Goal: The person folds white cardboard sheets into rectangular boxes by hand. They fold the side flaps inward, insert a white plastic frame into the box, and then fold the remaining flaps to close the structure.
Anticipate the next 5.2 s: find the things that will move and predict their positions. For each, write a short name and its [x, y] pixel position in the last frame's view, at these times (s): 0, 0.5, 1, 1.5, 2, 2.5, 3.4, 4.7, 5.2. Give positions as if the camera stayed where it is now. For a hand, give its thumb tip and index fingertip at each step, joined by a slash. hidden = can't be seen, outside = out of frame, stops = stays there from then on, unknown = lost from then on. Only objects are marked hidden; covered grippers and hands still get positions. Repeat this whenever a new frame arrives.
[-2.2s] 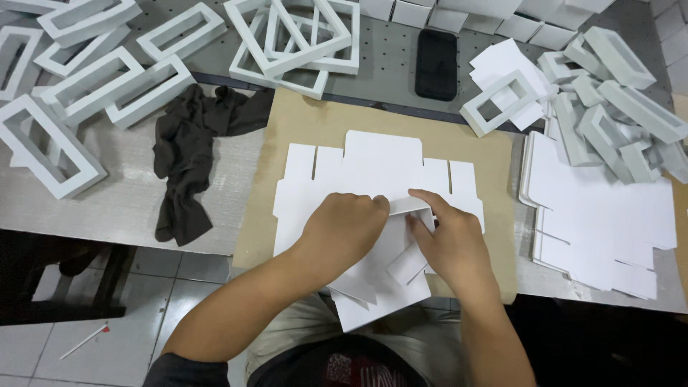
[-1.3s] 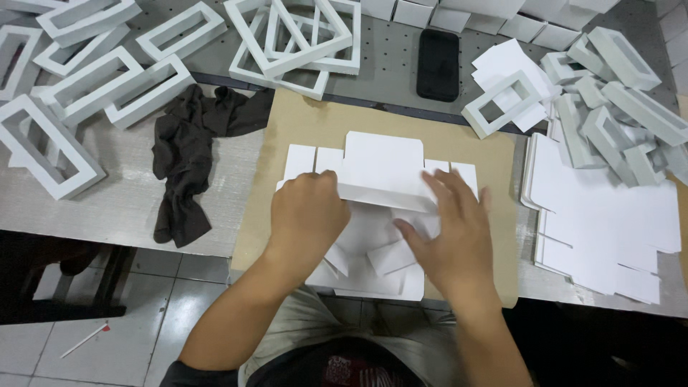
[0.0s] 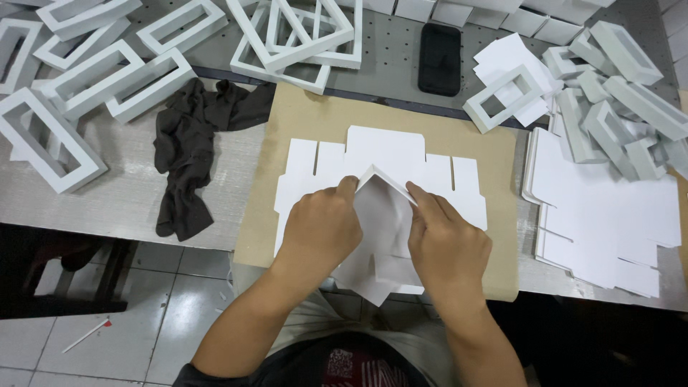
white cardboard box: [378, 236] [377, 239] [374, 242] [369, 248] [366, 249] [366, 229] [375, 215] [377, 223] [380, 233]
left hand: [339, 208]/[346, 190] [343, 200]/[349, 185] [353, 190]/[354, 179] [346, 192]/[347, 199] [339, 192]/[344, 196] [320, 183]/[332, 171] [346, 204]/[334, 176] [352, 215]/[348, 204] [347, 215]/[336, 213]
right hand: [419, 200]/[411, 189] [418, 203]/[406, 190] [415, 206]/[404, 193] [406, 212]/[393, 199] [405, 212]/[389, 200] [385, 199]/[390, 170] [397, 223]/[388, 209] [403, 229]/[433, 195] [408, 222]/[415, 212]

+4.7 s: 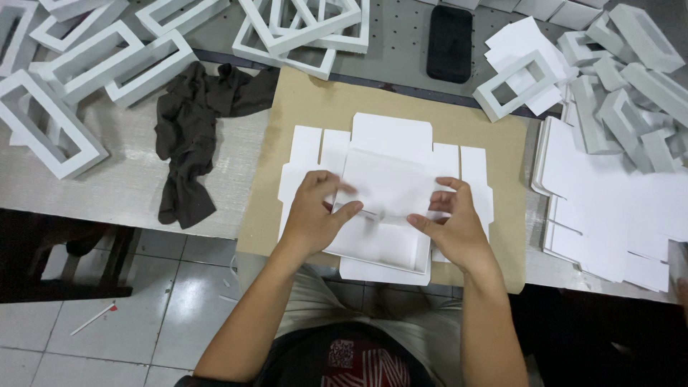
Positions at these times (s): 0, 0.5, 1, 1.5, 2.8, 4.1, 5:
white cardboard box: [384, 213] [386, 223] [383, 240] [382, 244] [391, 234] [395, 228] [387, 216]
left hand: [358, 205]/[354, 193] [353, 204]/[341, 202] [338, 216]/[355, 216] [342, 220]/[355, 208] [369, 214]/[375, 204] [368, 210]/[369, 206] [361, 190]/[359, 171]
right hand: [409, 220]/[442, 185] [415, 212]/[422, 203] [407, 232]/[423, 236] [422, 239]/[415, 207] [421, 217]/[419, 185] [421, 210]/[417, 187] [423, 200]/[408, 184]

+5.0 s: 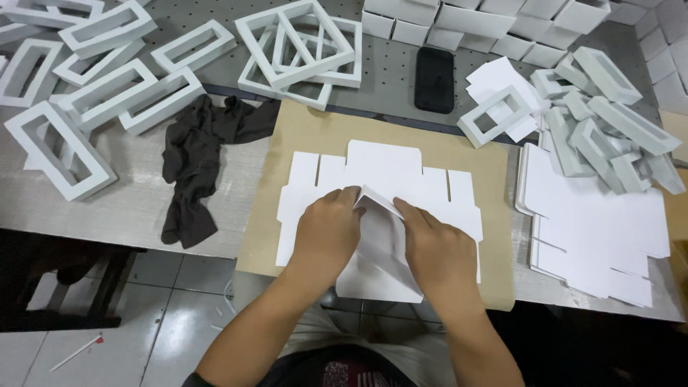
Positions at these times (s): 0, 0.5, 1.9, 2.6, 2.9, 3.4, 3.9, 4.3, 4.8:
white cardboard box: [380, 234] [380, 240] [388, 214] [383, 214] [385, 215] [381, 220] stops
small white card insert: [509, 94] [509, 94] [509, 94] [552, 98] [518, 133] [389, 223] [385, 221] stops
left hand: [355, 211]/[353, 193] [350, 213]/[355, 199] [349, 198]/[361, 179] [355, 211]/[362, 189] [344, 260]/[341, 169] [355, 244]/[346, 183] stops
right hand: [412, 219]/[398, 204] [413, 226]/[400, 212] [520, 140]/[531, 124] [544, 136]/[570, 88] [529, 180]/[541, 150] [420, 251]/[413, 233] [416, 249]/[407, 231] [414, 247]/[404, 234] [404, 253]/[400, 240]

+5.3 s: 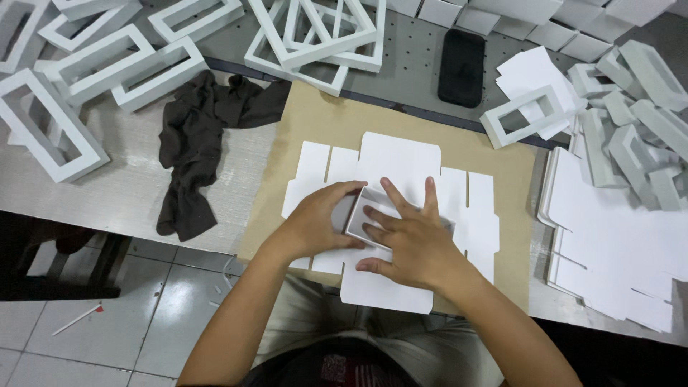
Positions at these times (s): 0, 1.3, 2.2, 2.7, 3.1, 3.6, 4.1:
white rectangular plastic frame: [523, 115] [537, 89] [427, 226] [493, 244] [399, 222] [402, 225] [404, 224]
left hand: [365, 252]/[362, 186] [367, 254]/[361, 186] [363, 252]/[359, 187] [362, 252]/[361, 185] [367, 254]/[358, 188] [364, 253]/[361, 188] [368, 229]/[361, 186]
right hand: [353, 266]/[368, 230] [512, 138]/[524, 128] [441, 255]/[521, 173] [490, 282]/[549, 211] [377, 242]/[378, 191] [390, 266]/[414, 187] [421, 267]/[437, 209]

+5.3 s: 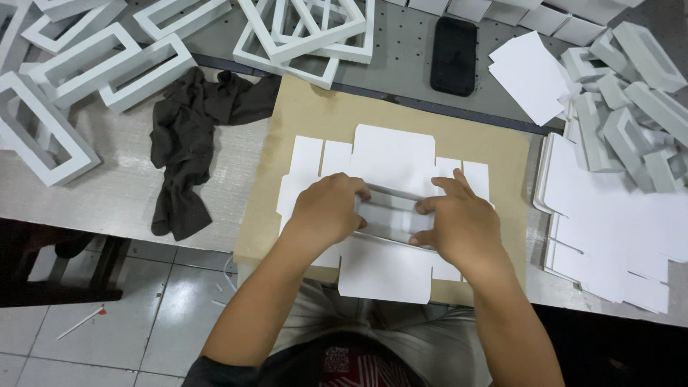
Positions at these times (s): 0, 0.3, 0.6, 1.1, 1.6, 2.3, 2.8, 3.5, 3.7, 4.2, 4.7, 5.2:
white cardboard box: [396, 217] [395, 216] [399, 218] [399, 216] [400, 217] [420, 223] [427, 227] [428, 239] [430, 239] [431, 241] [435, 235] [436, 245]
small white card insert: [396, 220] [396, 220] [396, 220] [396, 220] [396, 220] hidden hidden hidden hidden [423, 241] [426, 241] [441, 243]
white rectangular plastic frame: [396, 216] [395, 216] [399, 219] [399, 217] [400, 218] [418, 233] [422, 239] [423, 250] [425, 245] [432, 243] [431, 237] [436, 242]
left hand: [355, 219]/[361, 197] [357, 218]/[360, 200] [353, 207]/[361, 199] [350, 204]/[353, 208] [347, 207]/[357, 205] [364, 213]/[368, 176] [371, 231]/[372, 171] [373, 237]/[378, 176] [375, 246]/[373, 171] [382, 290]/[383, 189] [381, 261]/[376, 173] [406, 245]/[423, 226]
right hand: [419, 243]/[419, 215] [417, 245]/[419, 215] [436, 241]/[434, 219] [432, 237]/[431, 216] [425, 238]/[435, 197] [474, 222]/[489, 194] [479, 227]/[495, 196] [476, 248]/[497, 212] [480, 249]/[496, 211] [481, 245]/[469, 222] [467, 285]/[493, 227] [442, 270]/[470, 306]

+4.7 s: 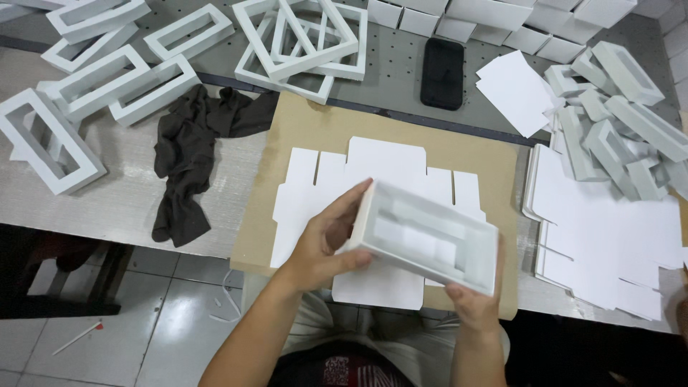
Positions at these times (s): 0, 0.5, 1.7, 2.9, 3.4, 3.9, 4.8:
white cardboard box: [425, 236] [426, 247] [553, 167] hidden hidden hidden hidden
small white card insert: [417, 243] [431, 244] hidden hidden hidden hidden hidden
white rectangular plastic frame: [421, 239] [426, 243] [550, 170] hidden hidden hidden hidden
left hand: [373, 260]/[369, 178] [397, 247]/[415, 230] [346, 238]/[344, 203] [328, 214]/[341, 199] [328, 214]/[342, 199] [331, 215]/[341, 200] [379, 300]/[379, 259]
right hand: [456, 285]/[482, 230] [432, 270]/[458, 303] [617, 228]/[644, 201] unknown

